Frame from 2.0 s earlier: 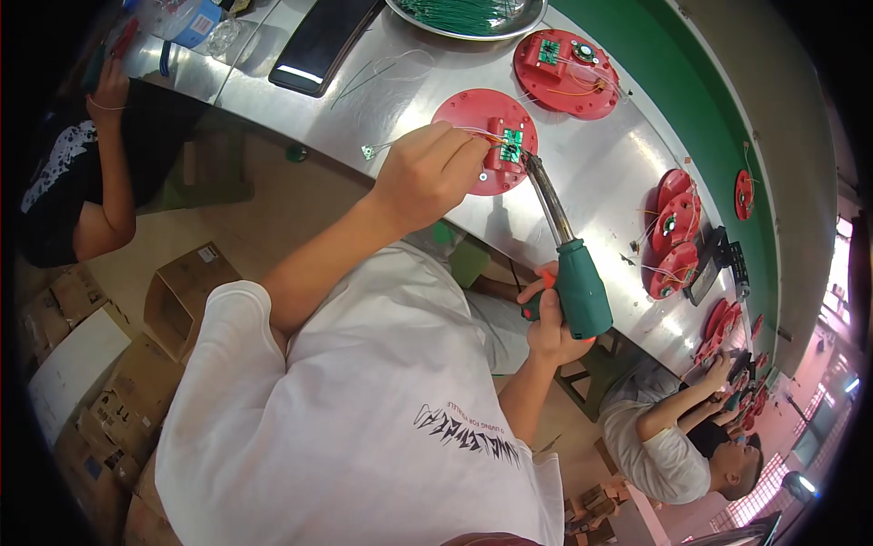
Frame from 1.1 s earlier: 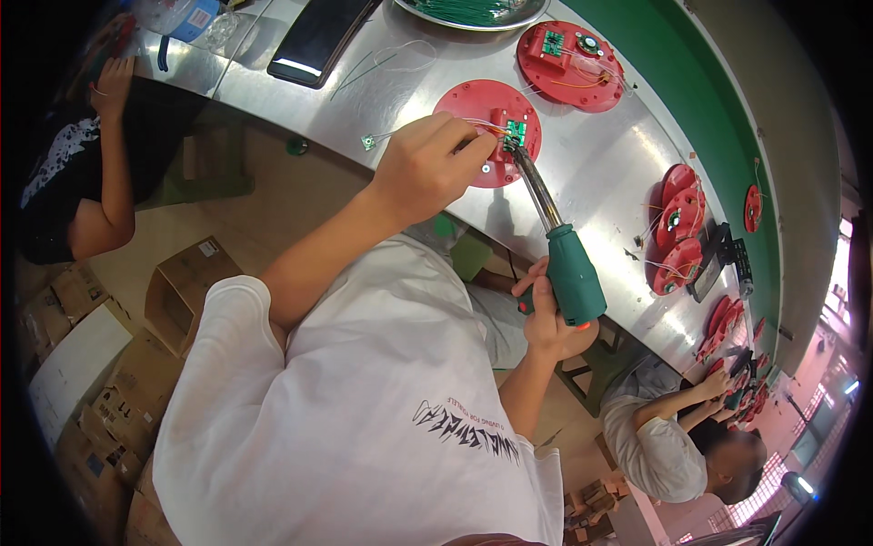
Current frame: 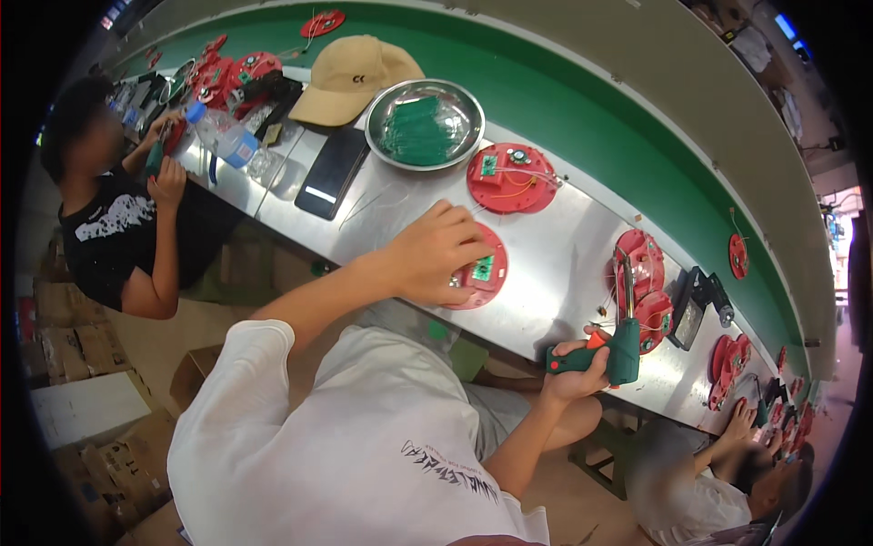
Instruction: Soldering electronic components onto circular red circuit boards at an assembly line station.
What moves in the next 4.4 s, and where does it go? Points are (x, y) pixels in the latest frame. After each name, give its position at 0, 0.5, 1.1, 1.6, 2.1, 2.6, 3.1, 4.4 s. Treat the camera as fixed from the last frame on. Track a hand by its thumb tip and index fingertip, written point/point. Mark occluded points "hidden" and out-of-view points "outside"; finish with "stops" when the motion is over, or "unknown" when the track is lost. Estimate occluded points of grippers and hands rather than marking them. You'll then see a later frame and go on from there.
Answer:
green soldering gun: (621, 348) (622, 351) (625, 358) (623, 357) (623, 355) (621, 352) (593, 349) (548, 344)
red disc with circuit board: (468, 265) (720, 223) stops
red disc with circuit board: (510, 175) (516, 172) (492, 257) (472, 259) (448, 238) stops
left hand: (471, 287)/(490, 255) (478, 183)/(495, 148) (476, 267)/(495, 262) (467, 256)/(494, 244) (446, 132)/(454, 125) (440, 108)/(443, 105) (446, 181)/(449, 173) unknown
right hand: (609, 348)/(601, 330) (615, 353)/(603, 333) (615, 355)/(603, 337) (613, 356)/(602, 337) (614, 353)/(602, 335) (607, 350)/(601, 335) (569, 355)/(578, 331) (519, 355)/(523, 332)

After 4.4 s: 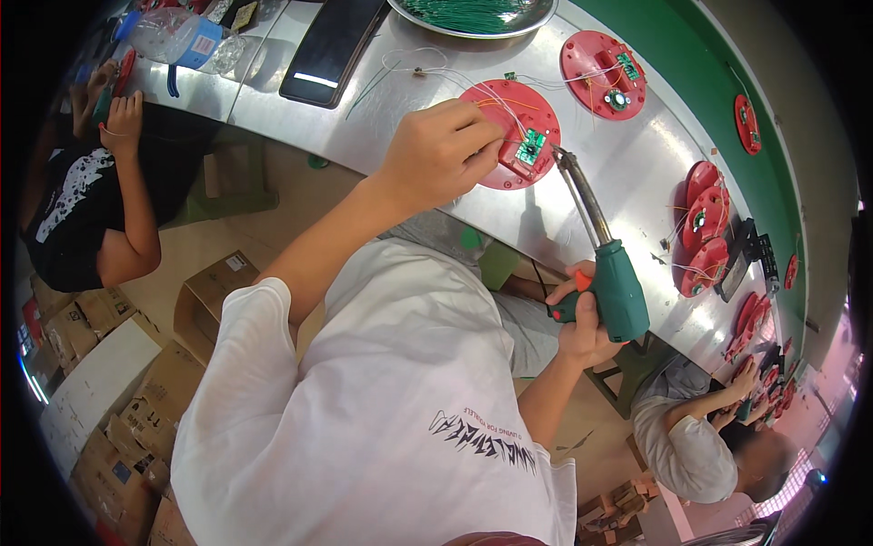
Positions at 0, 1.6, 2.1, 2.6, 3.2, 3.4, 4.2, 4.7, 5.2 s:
green soldering gun: (615, 284) (596, 280) (624, 294) (664, 282) (665, 324) (665, 323) (671, 314) stops
red disc with circuit board: (507, 134) (507, 134) (507, 134) (522, 139) (789, 200) stops
red disc with circuit board: hidden hidden hidden hidden hidden outside (561, 173) (524, 160) (524, 160)
right hand: (583, 292)/(586, 262) (563, 292)/(572, 261) (597, 302)/(599, 267) (646, 284)/(638, 259) (662, 317)/(653, 286) (661, 315)/(653, 284) (665, 307)/(655, 276) stops

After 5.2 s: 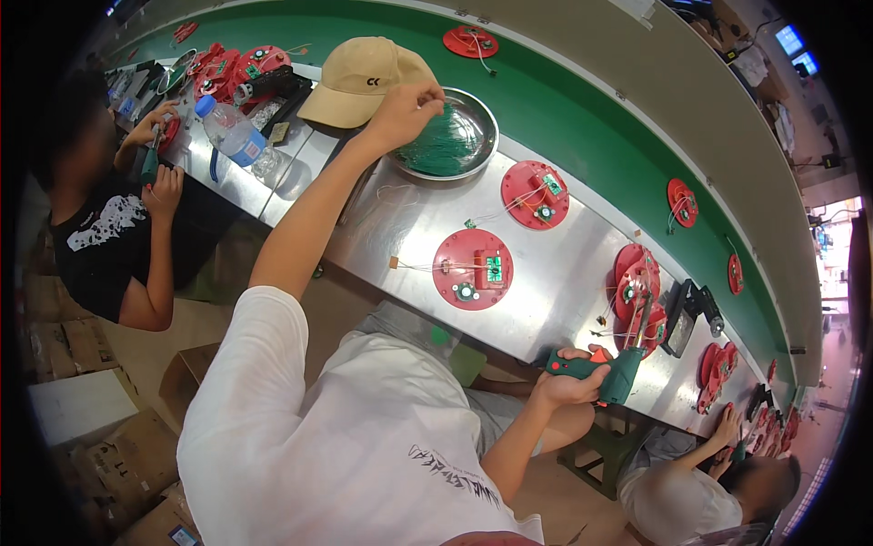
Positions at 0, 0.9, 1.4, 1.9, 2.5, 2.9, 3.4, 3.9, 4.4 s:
green soldering gun: (618, 374) (616, 372) (560, 367) (550, 358) (566, 362) (553, 361) (576, 362) (618, 353) (622, 372)
red disc with circuit board: (472, 269) (472, 269) (472, 269) (472, 269) (472, 269) (472, 269) (472, 269) (472, 269) (547, 210)
left hand: (441, 106)/(439, 105) (446, 126)/(445, 120) (472, 284)/(470, 277) (477, 274)/(477, 269) (476, 275)/(476, 270) (473, 279)/(479, 271) (475, 279)/(484, 272) (472, 283)/(477, 275) (531, 224)/(547, 190)
right hand: (610, 368)/(601, 349) (605, 368)/(596, 350) (534, 378)/(546, 351) (527, 371)/(533, 350) (542, 374)/(548, 344) (531, 372)/(537, 348) (549, 370)/(551, 349) (607, 355)/(596, 339) (615, 370)/(602, 354)

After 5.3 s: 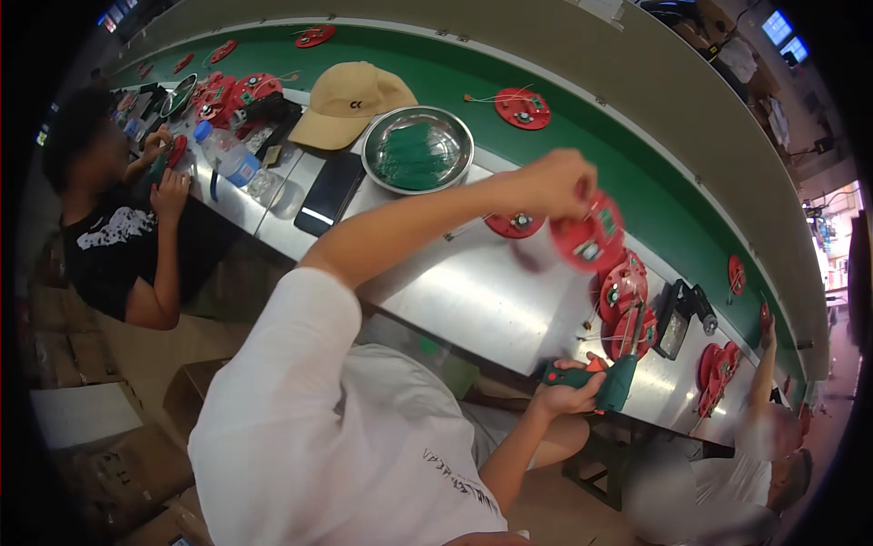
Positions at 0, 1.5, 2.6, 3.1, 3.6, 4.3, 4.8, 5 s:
green soldering gun: (614, 381) (612, 380) (547, 392) (520, 388) (524, 388) (537, 391) (528, 394) (526, 394)
red disc with circuit board: (587, 232) (453, 288) stops
left hand: (580, 209)/(576, 194) (446, 147)/(446, 146) (451, 288)/(454, 279) (453, 295)/(452, 292) stops
right hand: (608, 376)/(601, 357) (603, 374)/(593, 357) (521, 398)/(533, 372) (496, 397)/(502, 379) (500, 396)/(506, 376) (510, 402)/(521, 375) (501, 404)/(511, 379) (498, 402)/(507, 379)

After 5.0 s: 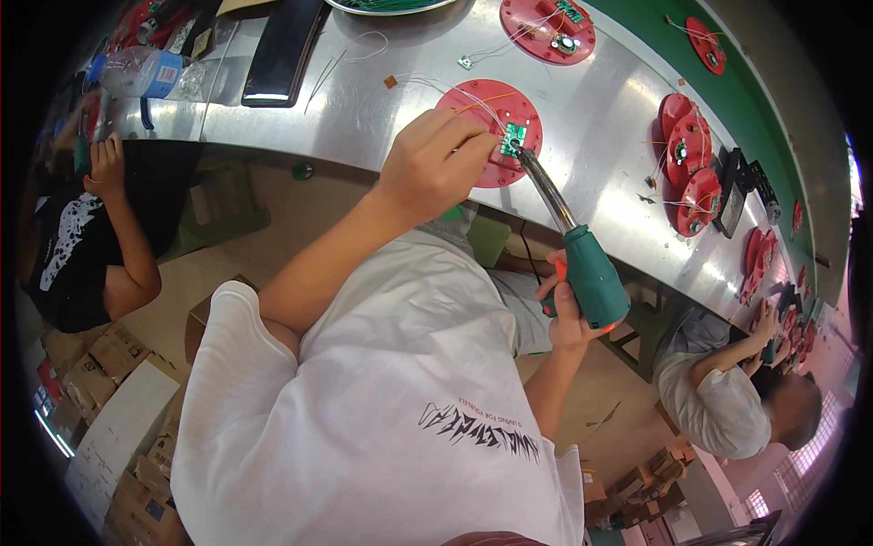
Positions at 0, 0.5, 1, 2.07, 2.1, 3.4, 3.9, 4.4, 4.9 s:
green soldering gun: (592, 272) (593, 263) (647, 250) (664, 249) (664, 251) (666, 239) stops
red disc with circuit board: hidden hidden hidden outside outside (486, 116) stops
left hand: (484, 148)/(490, 139) (482, 150)/(492, 140) (479, 153)/(490, 141) outside outside outside outside outside outside
right hand: (557, 282)/(567, 252) (562, 278)/(567, 251) (623, 252)/(622, 225) (655, 246)/(638, 223) (655, 247)/(639, 224) (658, 235)/(641, 215) stops

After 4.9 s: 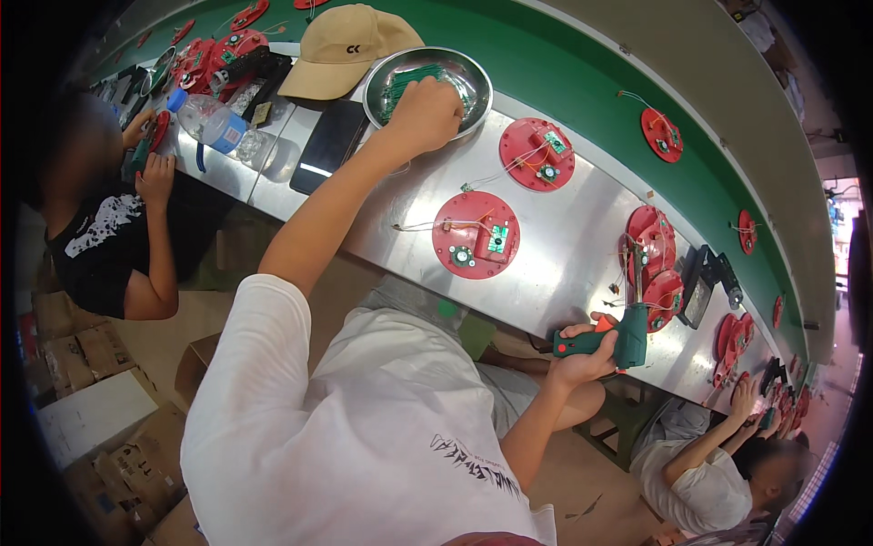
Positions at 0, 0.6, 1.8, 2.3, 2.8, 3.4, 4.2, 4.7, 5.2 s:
green soldering gun: (629, 334) (577, 343) (568, 340) (558, 341) (581, 340) (624, 315) (629, 331) (629, 332) (621, 330)
red disc with circuit board: (476, 235) (476, 235) (476, 235) (476, 235) (476, 235) (484, 244) (567, 51) stops
red disc with circuit board: outside outside outside outside outside outside (443, 11) (461, 14) (469, 27)
left hand: (452, 118)/(451, 118) (482, 242)/(482, 234) (479, 241)/(480, 235) (477, 248)/(486, 237) (475, 247)/(486, 237) (490, 236)/(492, 210) (443, 3)/(435, 1) (460, 8)/(451, 1) (465, 12)/(460, 8)
right hand: (615, 333)/(603, 316) (552, 351)/(564, 324) (541, 352)/(547, 325) (532, 351)/(538, 327) (552, 347)/(558, 319) (614, 315)/(600, 298) (623, 329)/(607, 309) (623, 331)/(605, 311) (615, 326)/(602, 311)

